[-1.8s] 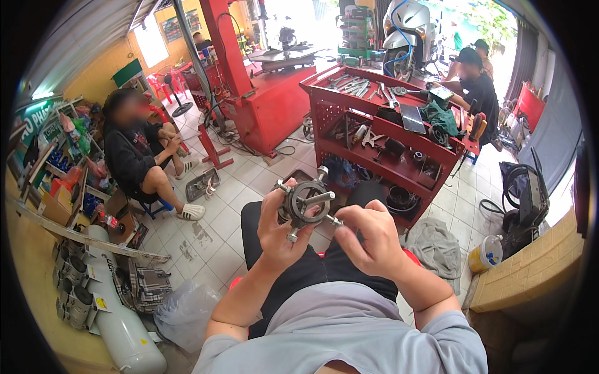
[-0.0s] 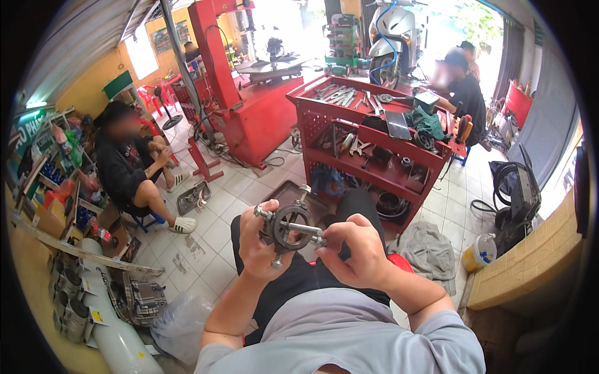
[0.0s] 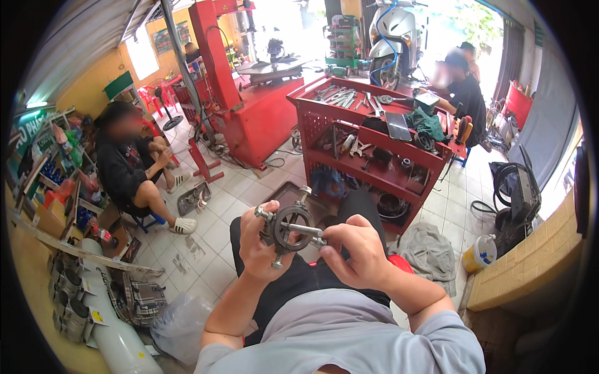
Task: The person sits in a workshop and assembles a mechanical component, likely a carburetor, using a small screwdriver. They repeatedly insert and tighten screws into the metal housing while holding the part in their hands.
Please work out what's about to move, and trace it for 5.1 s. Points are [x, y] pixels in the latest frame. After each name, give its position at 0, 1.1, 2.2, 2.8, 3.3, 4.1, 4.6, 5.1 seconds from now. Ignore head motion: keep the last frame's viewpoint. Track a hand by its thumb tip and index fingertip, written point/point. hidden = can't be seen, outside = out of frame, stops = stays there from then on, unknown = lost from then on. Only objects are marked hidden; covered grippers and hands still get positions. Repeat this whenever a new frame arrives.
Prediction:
left hand: [299, 232]/[286, 229] [301, 234]/[291, 232] [301, 233]/[292, 228] [300, 233]/[290, 230] [298, 233]/[289, 231] [302, 234]/[294, 229] [304, 233]/[299, 223] [303, 233]/[301, 223]

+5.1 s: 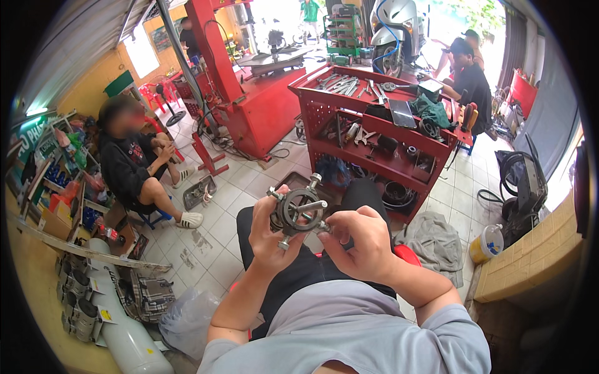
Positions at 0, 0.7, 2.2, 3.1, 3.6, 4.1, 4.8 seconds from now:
round metal puller assembly with bolts: [300, 211] [304, 213] [304, 212] [293, 202] [291, 203] [303, 207] [312, 200]
left hand: [307, 224]/[304, 214] [310, 227]/[305, 216] [314, 227]/[290, 198] [307, 221]/[297, 208] [302, 221]/[292, 206] [311, 223]/[300, 209] [321, 219]/[313, 204]
right hand: [321, 239]/[329, 225] [321, 239]/[330, 223] [321, 237]/[329, 222] [315, 253]/[318, 216] [316, 252]/[317, 211] [321, 233]/[327, 213] [329, 213]/[332, 201]

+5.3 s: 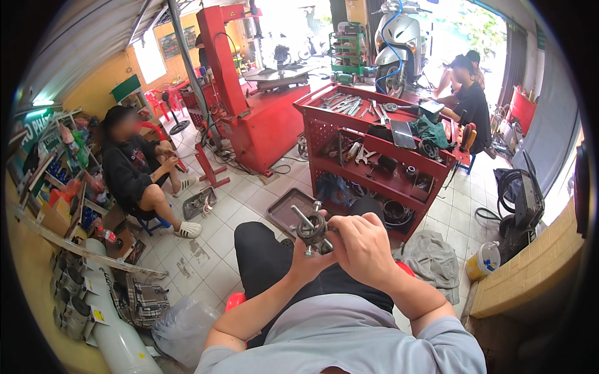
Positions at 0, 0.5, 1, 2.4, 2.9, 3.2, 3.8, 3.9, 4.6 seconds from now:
round metal puller assembly with bolts: [313, 230] [312, 238] [313, 245] [313, 249] [315, 255] [321, 262] [326, 257] [326, 246] [342, 225]
left hand: [341, 249]/[326, 224] [340, 257]/[327, 244] [342, 265]/[328, 248] [342, 271]/[328, 249] [338, 266]/[327, 252] [337, 266]/[329, 252] [339, 265]/[331, 248] [340, 267]/[334, 234] [329, 247]/[313, 210]
right hand: [332, 235]/[335, 225] [331, 243]/[338, 237] [332, 256]/[339, 249] [333, 261]/[339, 252] [334, 269]/[341, 249] [326, 311]/[339, 222] [323, 295]/[323, 215] [322, 283]/[327, 205] [329, 254]/[352, 191]

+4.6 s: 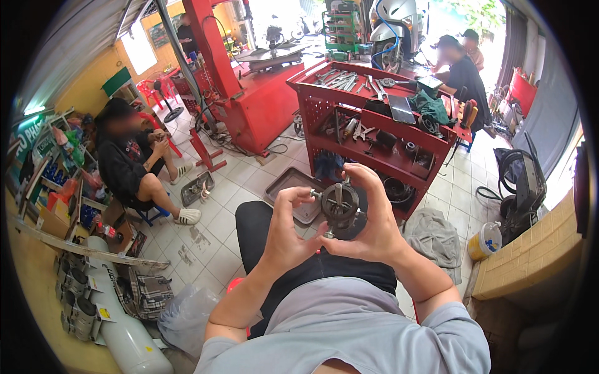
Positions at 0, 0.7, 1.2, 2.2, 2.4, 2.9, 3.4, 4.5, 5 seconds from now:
round metal puller assembly with bolts: [340, 205] [339, 208] [331, 207] [318, 210] [320, 214] [323, 221] [330, 226] [333, 211] [329, 222]
left hand: [327, 228]/[309, 190] [331, 225]/[346, 202] [302, 196]/[309, 183] [300, 207]/[341, 214] [308, 206]/[343, 222] [319, 210]/[351, 231] [329, 226]/[340, 223] [311, 218]/[312, 210] [296, 207]/[311, 222]
right hand: [328, 236]/[349, 167] [325, 245]/[348, 174] [322, 239]/[342, 169] [341, 199]/[333, 178] [346, 199]/[335, 185] [332, 210]/[343, 198] [336, 211]/[350, 212] [342, 200]/[360, 206] [343, 215]/[361, 214]

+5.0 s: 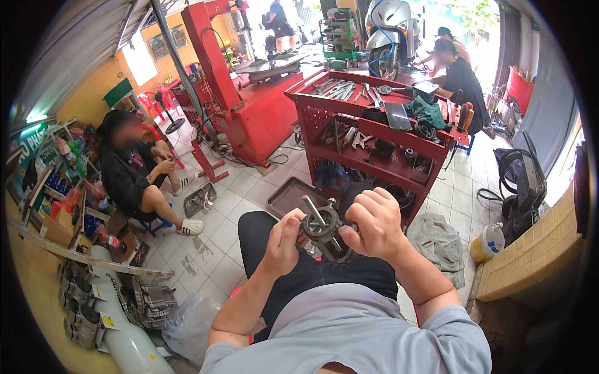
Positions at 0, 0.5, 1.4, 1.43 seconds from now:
round metal puller assembly with bolts: [326, 231] [336, 239] [326, 232] [326, 232]
left hand: [294, 217]/[310, 232] [309, 221]/[318, 235] [288, 213]/[308, 225] [289, 214]/[307, 225]
right hand: [339, 224]/[358, 223] [346, 221]/[358, 224] [342, 205]/[352, 218] [343, 205]/[352, 218]

